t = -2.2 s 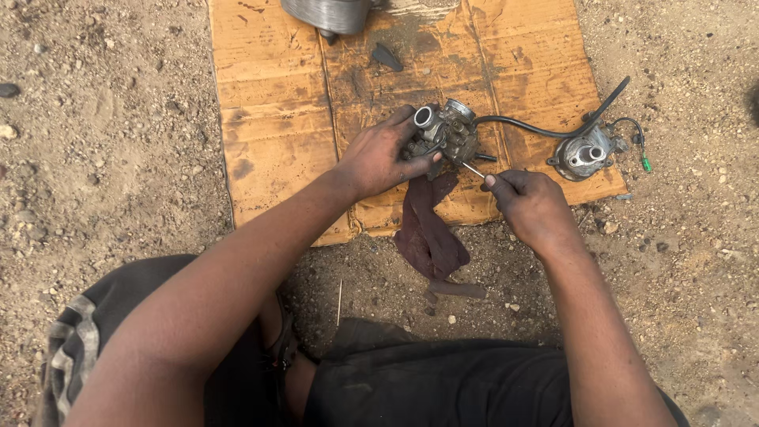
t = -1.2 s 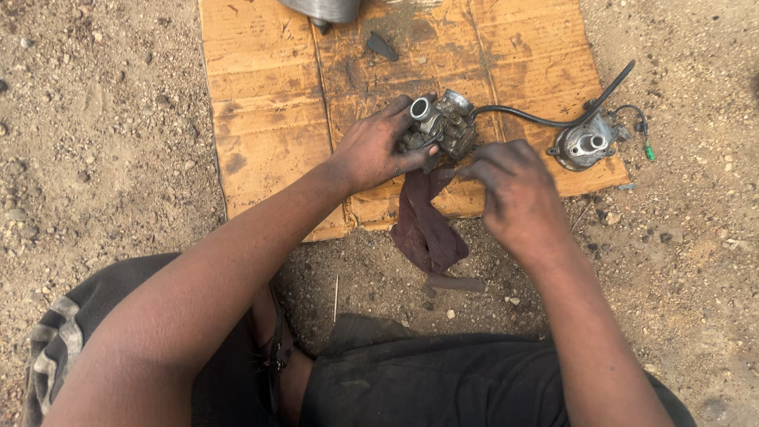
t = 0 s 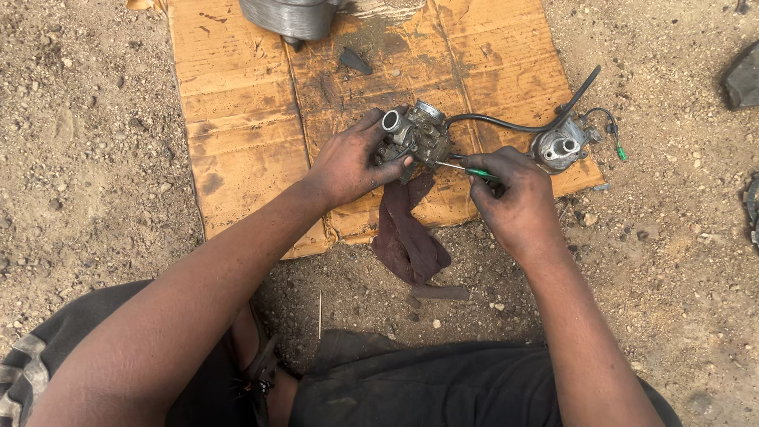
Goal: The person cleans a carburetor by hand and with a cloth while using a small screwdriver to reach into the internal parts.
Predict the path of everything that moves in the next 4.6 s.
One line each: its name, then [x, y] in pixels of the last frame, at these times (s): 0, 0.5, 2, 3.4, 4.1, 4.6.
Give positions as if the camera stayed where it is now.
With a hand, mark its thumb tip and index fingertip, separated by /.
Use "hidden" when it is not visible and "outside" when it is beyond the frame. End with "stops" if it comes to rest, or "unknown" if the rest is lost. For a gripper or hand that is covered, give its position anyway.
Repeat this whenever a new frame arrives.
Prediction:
dirty metal carburetor with black hose: [416, 135] [417, 134] [412, 127] [398, 128] [433, 114] [427, 103]
small green-handled screwdriver: [468, 170] [466, 172] [459, 164] [437, 162] [441, 167] [447, 155]
left hand: [412, 165]/[399, 124] [413, 166]/[401, 116] [406, 160]/[393, 118] [399, 144]/[373, 126] [407, 166]/[441, 78] [412, 154]/[429, 69]
right hand: [475, 184]/[469, 161] [473, 187]/[468, 163] [459, 169]/[456, 164] [458, 177]/[441, 158] [432, 172]/[421, 183] [442, 154]/[439, 165]

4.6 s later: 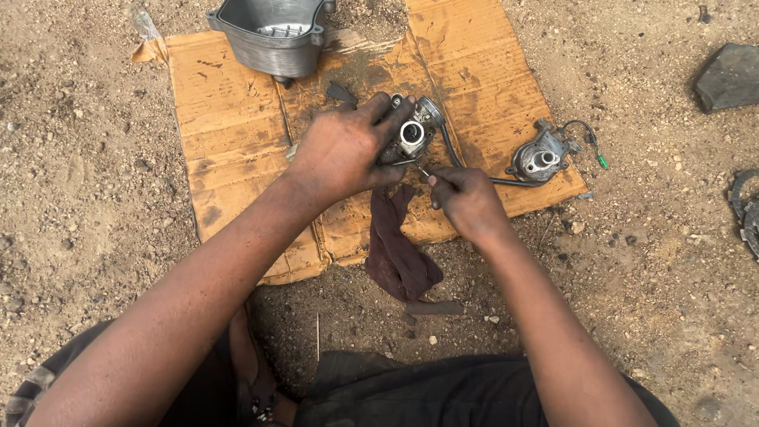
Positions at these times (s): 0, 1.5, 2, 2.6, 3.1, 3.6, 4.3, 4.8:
left hand: [396, 180]/[404, 102] [399, 171]/[394, 98] [398, 174]/[399, 94] [392, 164]/[386, 113] [391, 154]/[381, 112] [388, 147]/[378, 116] [389, 158]/[385, 106] [392, 188]/[403, 106]
right hand: [426, 178]/[425, 189] [438, 178]/[425, 183] [439, 177]/[426, 183] [431, 183]/[413, 198] [434, 176]/[414, 190] stops

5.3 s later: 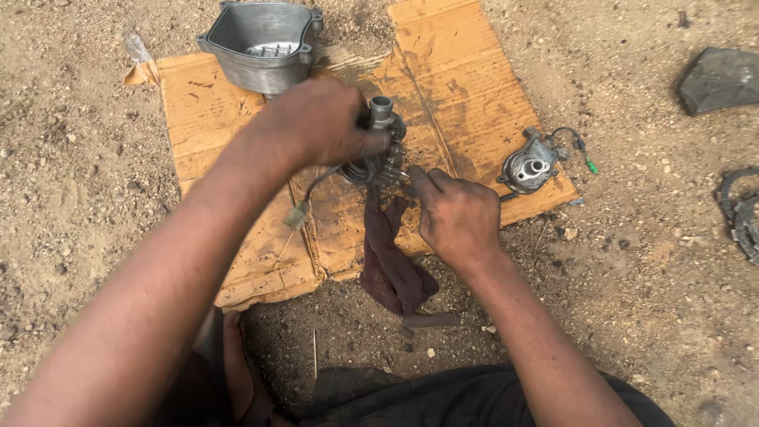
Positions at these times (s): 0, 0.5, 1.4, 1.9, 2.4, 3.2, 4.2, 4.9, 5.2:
dirty metal carburetor with black hose: [377, 145] [368, 170] [335, 169] [362, 176] [363, 175] [366, 178] [366, 181] [366, 179] [359, 172]
small green-handled screwdriver: [412, 178] [408, 173] [434, 187] [411, 195] [407, 205] [407, 204] [394, 211] [411, 212] [404, 209]
maroon cloth rag: [393, 264] [393, 264] [406, 247] [395, 244] stops
left hand: [388, 141]/[351, 134] [404, 149]/[349, 142] [320, 181]/[310, 176] [352, 205]/[332, 156] [352, 206]/[334, 155] [354, 209]/[338, 155] [369, 219]/[388, 183] [382, 217]/[389, 207] [368, 188]/[368, 134]
right hand: [435, 198]/[416, 170] [441, 192]/[416, 162] [431, 193]/[428, 175] [405, 200]/[409, 190] [406, 209]/[409, 198] [404, 206]/[404, 192] [403, 203]/[403, 195] [413, 202]/[418, 229] [409, 207]/[408, 225]

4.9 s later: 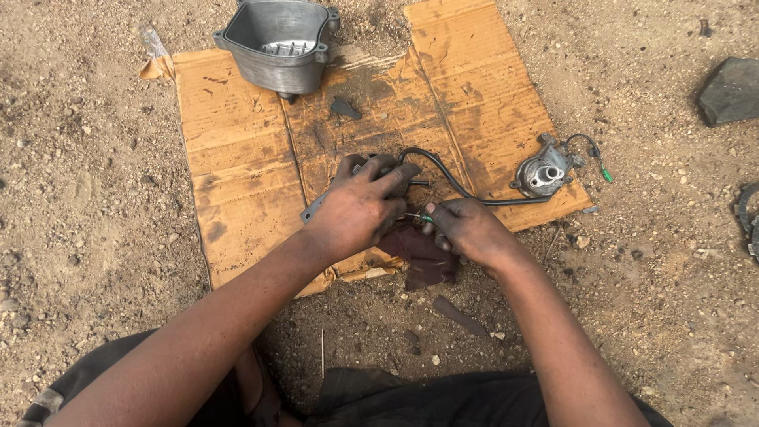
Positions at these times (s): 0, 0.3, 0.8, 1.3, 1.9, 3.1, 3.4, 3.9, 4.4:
small green-handled screwdriver: [423, 217] [416, 214] [415, 217] [416, 208] [421, 215] [439, 202] [415, 209] stops
left hand: [394, 223]/[402, 212] [381, 194]/[383, 139] [389, 196]/[385, 148] [385, 194]/[384, 145] [387, 199]/[390, 152] [387, 194]/[381, 145] [386, 186]/[381, 144] stops
right hand: [426, 208]/[430, 234] [421, 213]/[420, 231] [414, 217]/[422, 225] [422, 214]/[417, 203] [428, 219]/[421, 205] [435, 210]/[444, 212] [415, 213]/[425, 227] [412, 211]/[422, 230] [412, 209]/[414, 232]

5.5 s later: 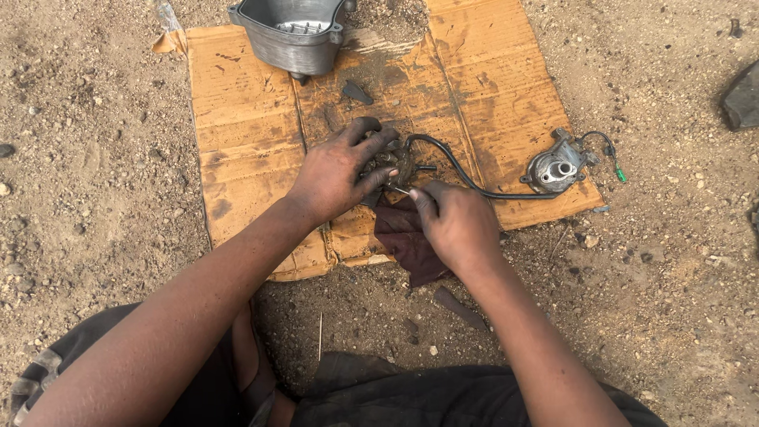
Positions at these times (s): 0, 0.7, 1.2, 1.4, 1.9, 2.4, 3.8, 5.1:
dirty metal carburetor with black hose: [383, 164] [384, 162] [384, 163] [384, 163] [386, 160] [352, 145] stops
small green-handled screwdriver: [413, 195] [413, 204] [413, 206] [412, 206] [410, 206] [412, 207] [385, 189] [401, 201]
left hand: [391, 175]/[394, 132] [391, 176]/[395, 136] [391, 177]/[396, 137] [391, 177]/[395, 136] [394, 184]/[394, 138] [80, 144]/outside [208, 281]/[204, 269] [223, 241]/[235, 226]
right hand: [412, 195]/[422, 193] [415, 204]/[421, 217] [412, 205]/[419, 215] [412, 204]/[420, 217] [411, 205]/[419, 217] [411, 206]/[422, 220] [383, 191]/[395, 200] [402, 202]/[412, 213]

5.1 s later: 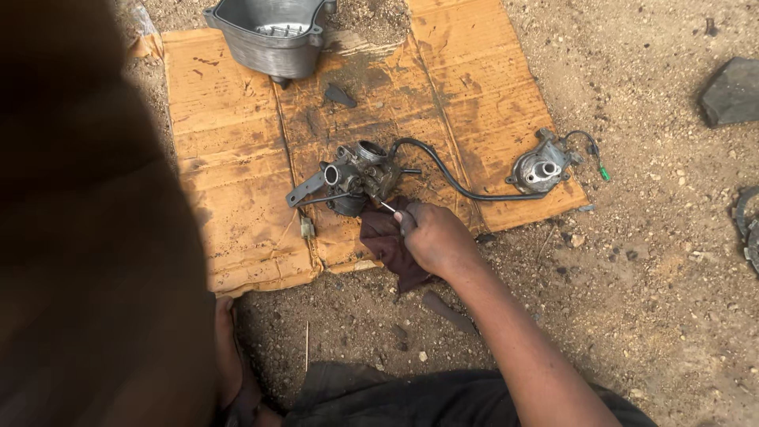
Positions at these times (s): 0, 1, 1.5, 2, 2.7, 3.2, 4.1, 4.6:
dirty metal carburetor with black hose: [361, 177] [372, 179] [372, 176] [371, 178] [374, 177] stops
left hand: [224, 268]/[235, 251] [382, 161]/[380, 146] [382, 160]/[381, 145] [382, 163]/[381, 146] [385, 163]/[383, 146] stops
right hand: [400, 216]/[410, 226] [397, 235]/[407, 225] [406, 221]/[390, 218] [401, 233]/[392, 217] [398, 237]/[392, 211] [400, 240]/[393, 210] [405, 209]/[402, 199] [404, 207]/[398, 195]

